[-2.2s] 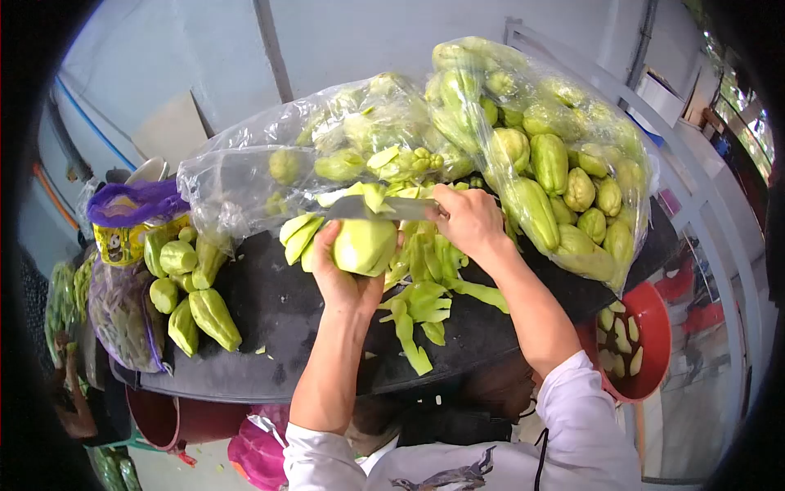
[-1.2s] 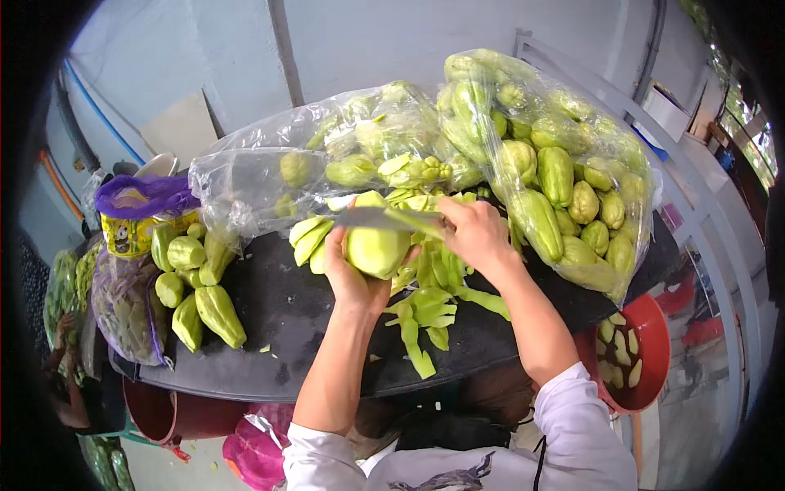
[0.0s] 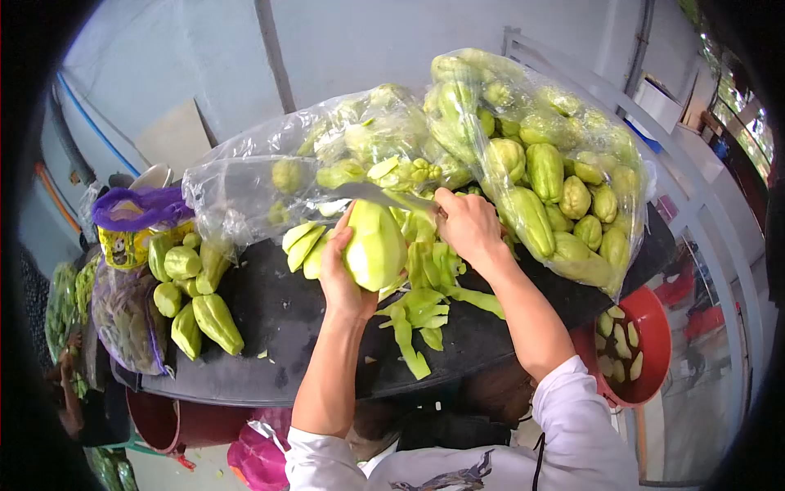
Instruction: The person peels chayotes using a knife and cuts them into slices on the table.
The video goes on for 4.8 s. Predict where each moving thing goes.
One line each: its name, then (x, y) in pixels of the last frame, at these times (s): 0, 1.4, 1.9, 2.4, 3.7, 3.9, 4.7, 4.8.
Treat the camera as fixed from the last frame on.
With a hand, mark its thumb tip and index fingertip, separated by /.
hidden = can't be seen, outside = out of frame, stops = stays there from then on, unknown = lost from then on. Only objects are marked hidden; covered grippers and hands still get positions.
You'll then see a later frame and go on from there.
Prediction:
peeled pale green chayote: (374, 244) (346, 225) (351, 229) (347, 241) (356, 229) (357, 230) (364, 224) (366, 223)
wide steel kitchen knife: (392, 198) (366, 261) (353, 267) (385, 227) (368, 268) (361, 270) (375, 251) (374, 253)
left hand: (341, 227)/(362, 205) (306, 224)/(353, 212) (315, 230)/(359, 215) (305, 229)/(349, 214) (317, 229)/(358, 209) stops
right hand: (438, 213)/(443, 209) (405, 246)/(420, 241) (400, 242)/(412, 241) (421, 227)/(432, 224) (409, 243)/(423, 240) (404, 246)/(419, 243) (415, 236)/(426, 233) (414, 236)/(427, 233)

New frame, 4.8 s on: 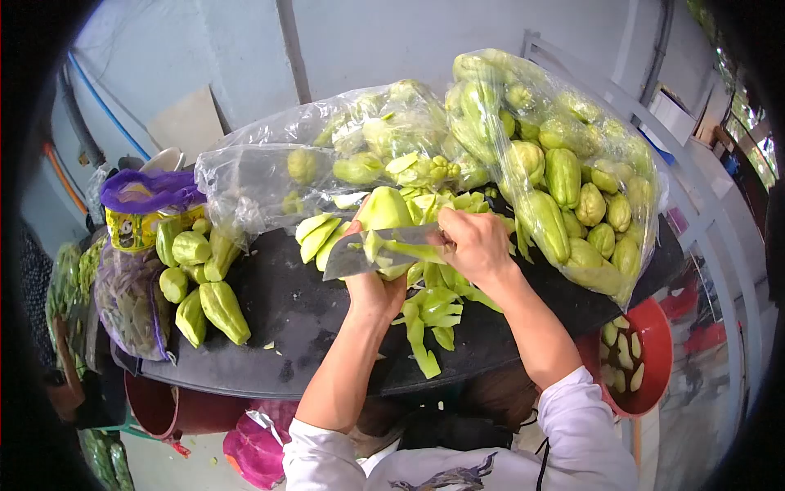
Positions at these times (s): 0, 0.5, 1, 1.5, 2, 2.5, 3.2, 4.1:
peeled pale green chayote: (386, 217) (389, 244) (377, 232) (377, 225) (370, 221) (385, 231) (372, 234) (382, 247)
wide steel kitchen knife: (392, 248) (411, 203) (427, 187) (380, 266) (391, 244) (399, 240) (414, 200) (408, 215)
left hand: (340, 223)/(374, 210) (356, 223)/(392, 211) (340, 225)/(379, 202) (348, 222)/(384, 206) (339, 225)/(369, 208) (341, 229)/(373, 209) (337, 220)/(370, 202) (343, 226)/(375, 208)
right hand: (434, 233)/(448, 231) (459, 215)/(465, 210) (459, 212)/(466, 206) (425, 243)/(438, 240) (433, 231)/(445, 228) (436, 228)/(449, 226) (453, 215)/(460, 212) (445, 219)/(456, 217)

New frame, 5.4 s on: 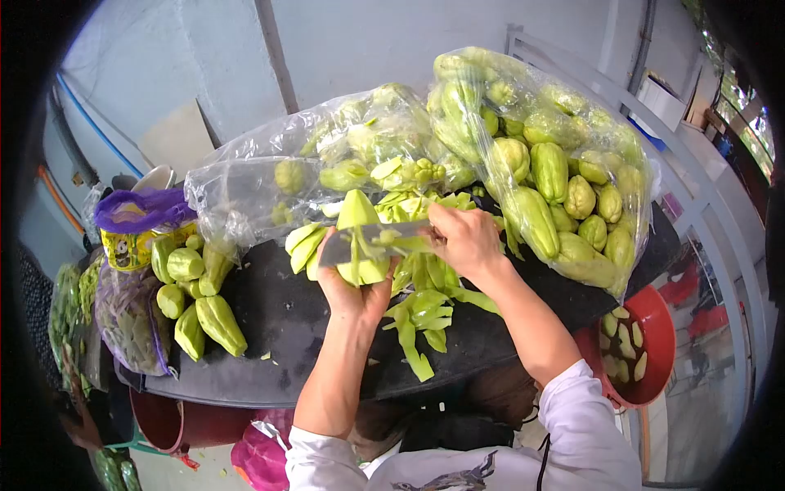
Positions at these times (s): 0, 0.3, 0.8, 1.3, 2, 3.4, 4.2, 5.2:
peeled pale green chayote: (361, 238) (368, 248) (358, 238) (342, 235) (414, 246) hidden (363, 207) (357, 203)
wide steel kitchen knife: (386, 239) (395, 220) (416, 191) (425, 191) (411, 190) (441, 176) (423, 157) (398, 176)
left hand: (323, 234)/(350, 217) (332, 231)/(368, 214) (324, 229)/(368, 211) (324, 226)/(370, 212) (412, 240)/(391, 199) (428, 272)/(398, 219) (339, 184)/(382, 181) (333, 197)/(349, 184)
right hand: (429, 229)/(438, 228) (435, 218)/(446, 215) (445, 215)/(449, 206) (455, 223)/(465, 216) (441, 237)/(459, 225) (459, 206)/(463, 198) (450, 208)/(454, 201) (413, 227)/(421, 227)

